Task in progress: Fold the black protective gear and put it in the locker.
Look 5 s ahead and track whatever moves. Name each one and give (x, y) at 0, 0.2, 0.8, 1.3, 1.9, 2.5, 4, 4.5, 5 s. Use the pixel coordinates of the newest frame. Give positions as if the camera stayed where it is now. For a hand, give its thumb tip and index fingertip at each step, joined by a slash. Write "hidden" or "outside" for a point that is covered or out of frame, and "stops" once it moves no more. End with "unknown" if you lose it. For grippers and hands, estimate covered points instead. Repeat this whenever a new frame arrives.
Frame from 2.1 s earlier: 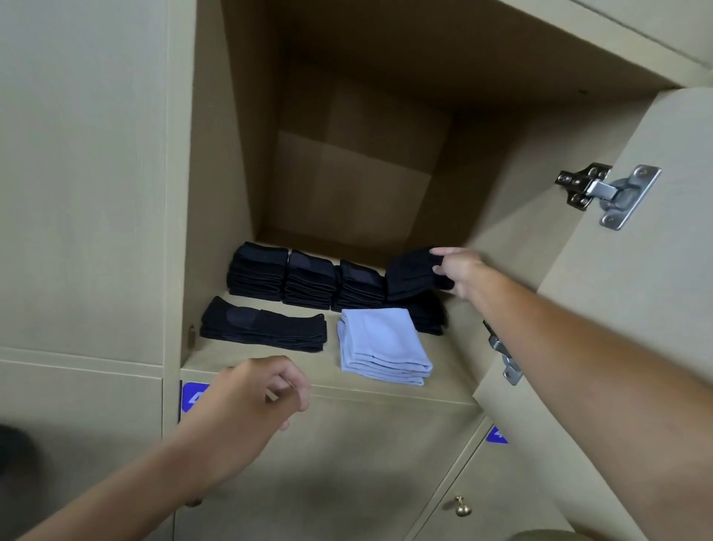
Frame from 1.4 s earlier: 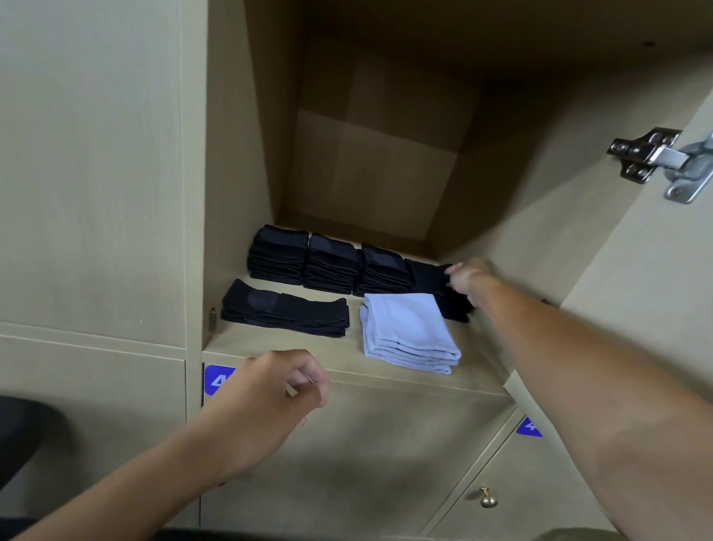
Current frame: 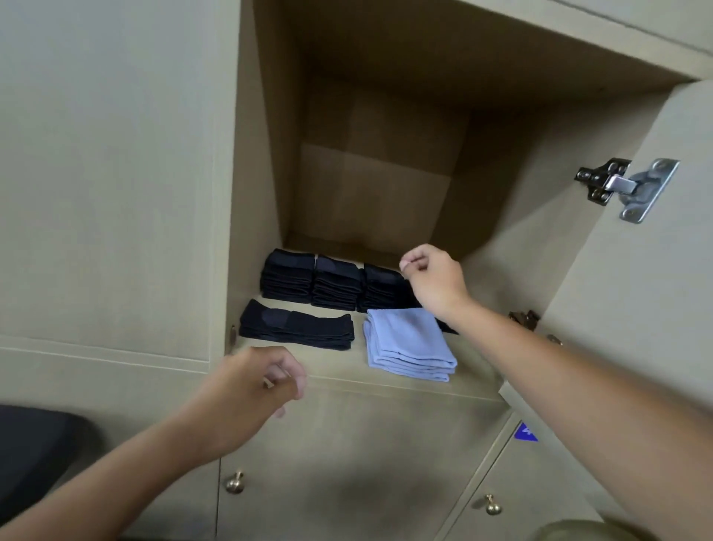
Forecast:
black protective sleeve: hidden hidden hidden outside hidden hidden outside (161, 413) (183, 431)
left hand: (295, 384)/(309, 387) (277, 370)/(283, 380) (160, 372)/(156, 383) outside outside unknown
right hand: (408, 264)/(401, 266) (372, 288)/(362, 290) (265, 372)/(261, 377) (117, 432)/(117, 433) outside outside (59, 408)/(57, 375) (199, 368)/(182, 362) (235, 382)/(211, 384)

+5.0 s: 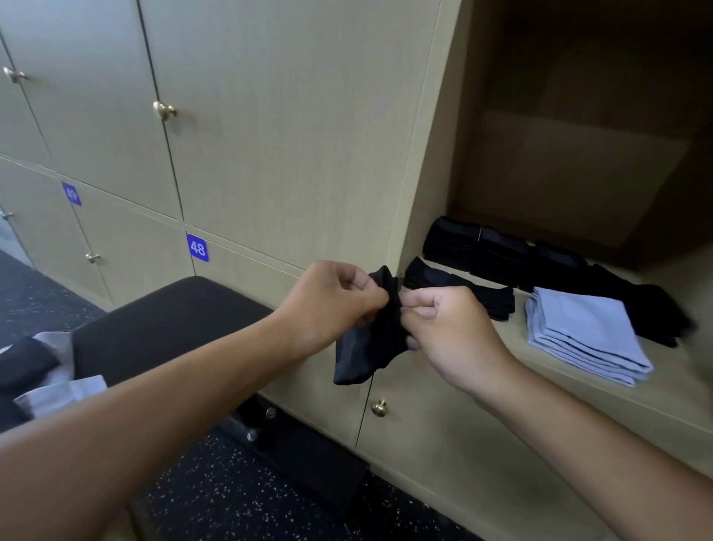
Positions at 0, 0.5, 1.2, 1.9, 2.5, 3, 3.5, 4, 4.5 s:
black protective sleeve: (370, 332) (391, 330) (476, 287) (494, 289) (589, 258) (672, 254) (655, 263) (643, 276) (642, 290)
left hand: (382, 296)/(375, 305) (405, 293)/(404, 304) (434, 264)/(410, 260) (464, 300)/(476, 252) (461, 301)/(468, 298) (481, 321)/(480, 314) (483, 333)/(481, 328) (478, 334)/(474, 329) (479, 332)/(476, 327)
right hand: (405, 314)/(386, 310) (417, 293)/(404, 305) (501, 300)/(493, 273) (505, 303)/(502, 258) (611, 274)/(609, 239) outside/(692, 228) (698, 260)/(667, 243) (671, 277)/(664, 264) (595, 270)/(605, 265)

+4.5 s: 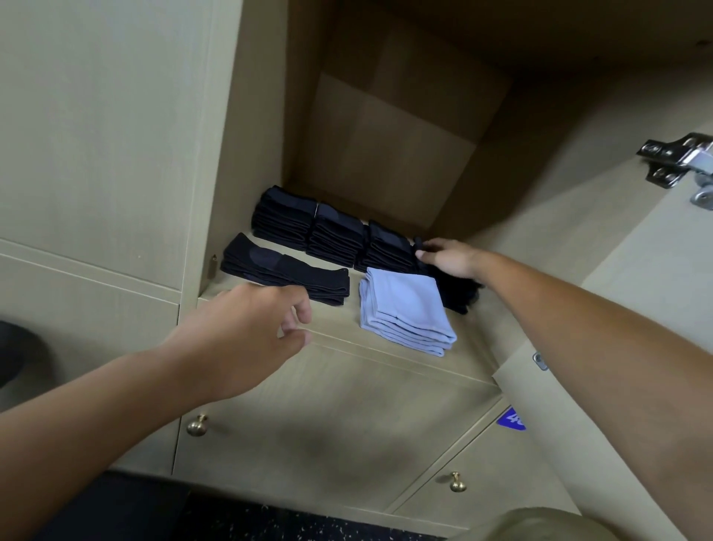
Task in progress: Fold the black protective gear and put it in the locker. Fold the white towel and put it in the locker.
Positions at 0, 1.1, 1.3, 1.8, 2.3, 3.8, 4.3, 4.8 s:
left hand: (311, 325)/(307, 319) (230, 307)/(217, 305) (194, 307)/(183, 309) outside outside unknown
right hand: (415, 250)/(422, 245) (341, 280)/(331, 265) (299, 312)/(288, 297) (160, 336)/(146, 322) outside outside outside outside

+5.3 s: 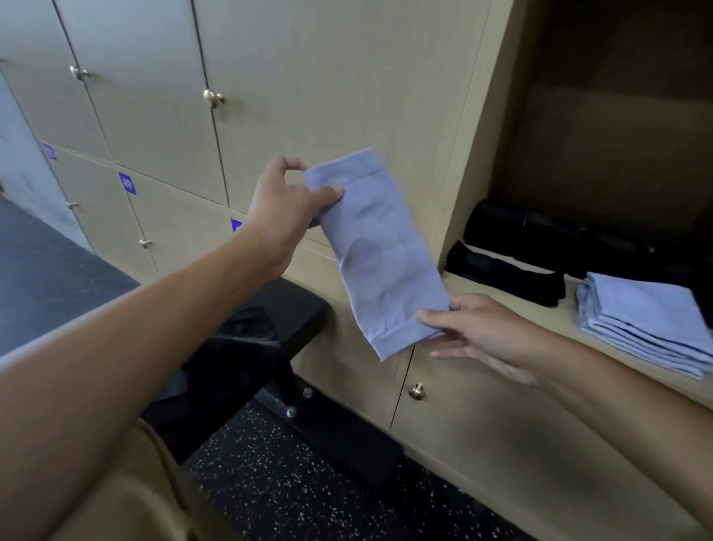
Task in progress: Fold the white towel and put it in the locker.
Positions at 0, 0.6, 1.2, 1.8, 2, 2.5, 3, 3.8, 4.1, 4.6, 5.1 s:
white towel: (377, 254) (461, 293) (524, 296) (563, 279) (579, 282) (636, 274) (657, 288) (650, 305) (647, 302) (669, 307) (669, 307)
left hand: (338, 190)/(315, 174) (423, 253)/(444, 223) (538, 296)/(549, 254) (513, 266)/(499, 250) (536, 268)/(522, 252) (588, 265)/(600, 239) (636, 294)/(623, 259) (634, 302)/(614, 275) (611, 272)/(602, 260) (482, 276)/(480, 278) (340, 300)/(349, 295)
right hand: (418, 313)/(409, 318) (516, 285)/(496, 284) (550, 275)/(521, 282) (602, 273)/(580, 257) (625, 271)/(600, 253) (706, 273)/(661, 260) (681, 300)/(684, 272) (706, 314)/(684, 300) (691, 301)/(685, 288) (585, 287)/(579, 292) (460, 315)/(459, 309)

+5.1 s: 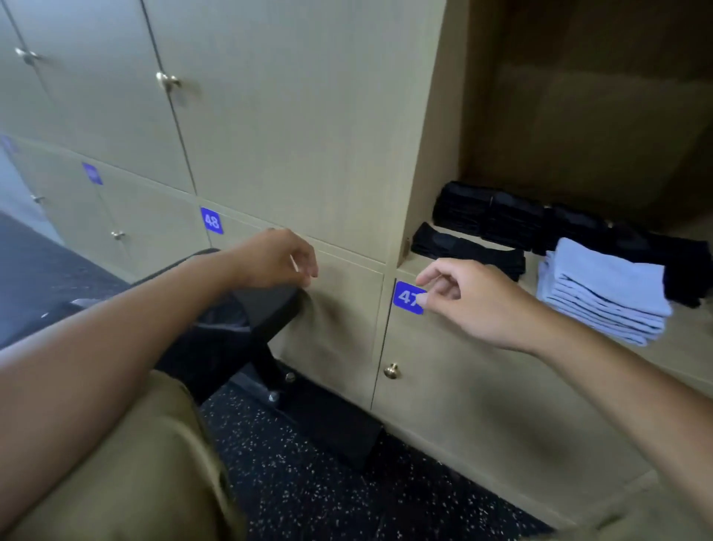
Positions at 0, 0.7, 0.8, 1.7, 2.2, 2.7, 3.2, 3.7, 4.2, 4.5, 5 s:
black protective sleeve: (209, 326) (209, 326) (209, 326) (351, 311) (371, 299) (427, 283) (463, 269) (491, 270) (477, 250) (483, 244) (494, 265)
left hand: (304, 285)/(312, 279) (225, 347)/(253, 285) (223, 344)/(246, 294) (341, 289)/(346, 280) (380, 260)/(373, 258) (414, 269)/(418, 252) (442, 264)/(438, 242) (487, 240)/(490, 249) (458, 238)/(468, 229) (458, 235)/(474, 222) (465, 254)/(471, 250)
right hand: (416, 293)/(416, 288) (395, 312)/(391, 298) (395, 311)/(392, 297) (390, 336)/(394, 267) (400, 306)/(400, 295) (461, 262)/(455, 259) (489, 262)/(527, 225) (507, 233)/(548, 219) (516, 238)/(528, 214) (514, 229)/(524, 203) (500, 263)/(504, 234)

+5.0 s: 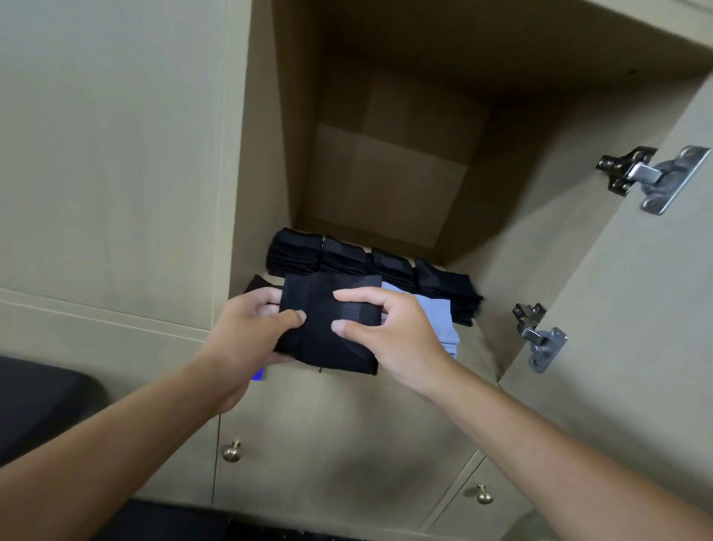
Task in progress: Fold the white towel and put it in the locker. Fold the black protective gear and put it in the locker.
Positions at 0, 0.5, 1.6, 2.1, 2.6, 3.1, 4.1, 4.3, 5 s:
black protective sleeve: (329, 321) (426, 260) (443, 257) (444, 269) (440, 281) (440, 281) hidden hidden hidden
left hand: (300, 314)/(305, 308) (326, 331)/(326, 331) (316, 347)/(318, 341) (317, 347)/(319, 342) (311, 352)/(315, 346) (252, 350)/(255, 348) outside outside outside
right hand: (334, 321)/(334, 291) (435, 256)/(433, 243) (457, 266)/(445, 247) (454, 269)/(460, 253) (440, 261)/(438, 249) (339, 303)/(326, 301) (69, 427)/(81, 405) outside outside

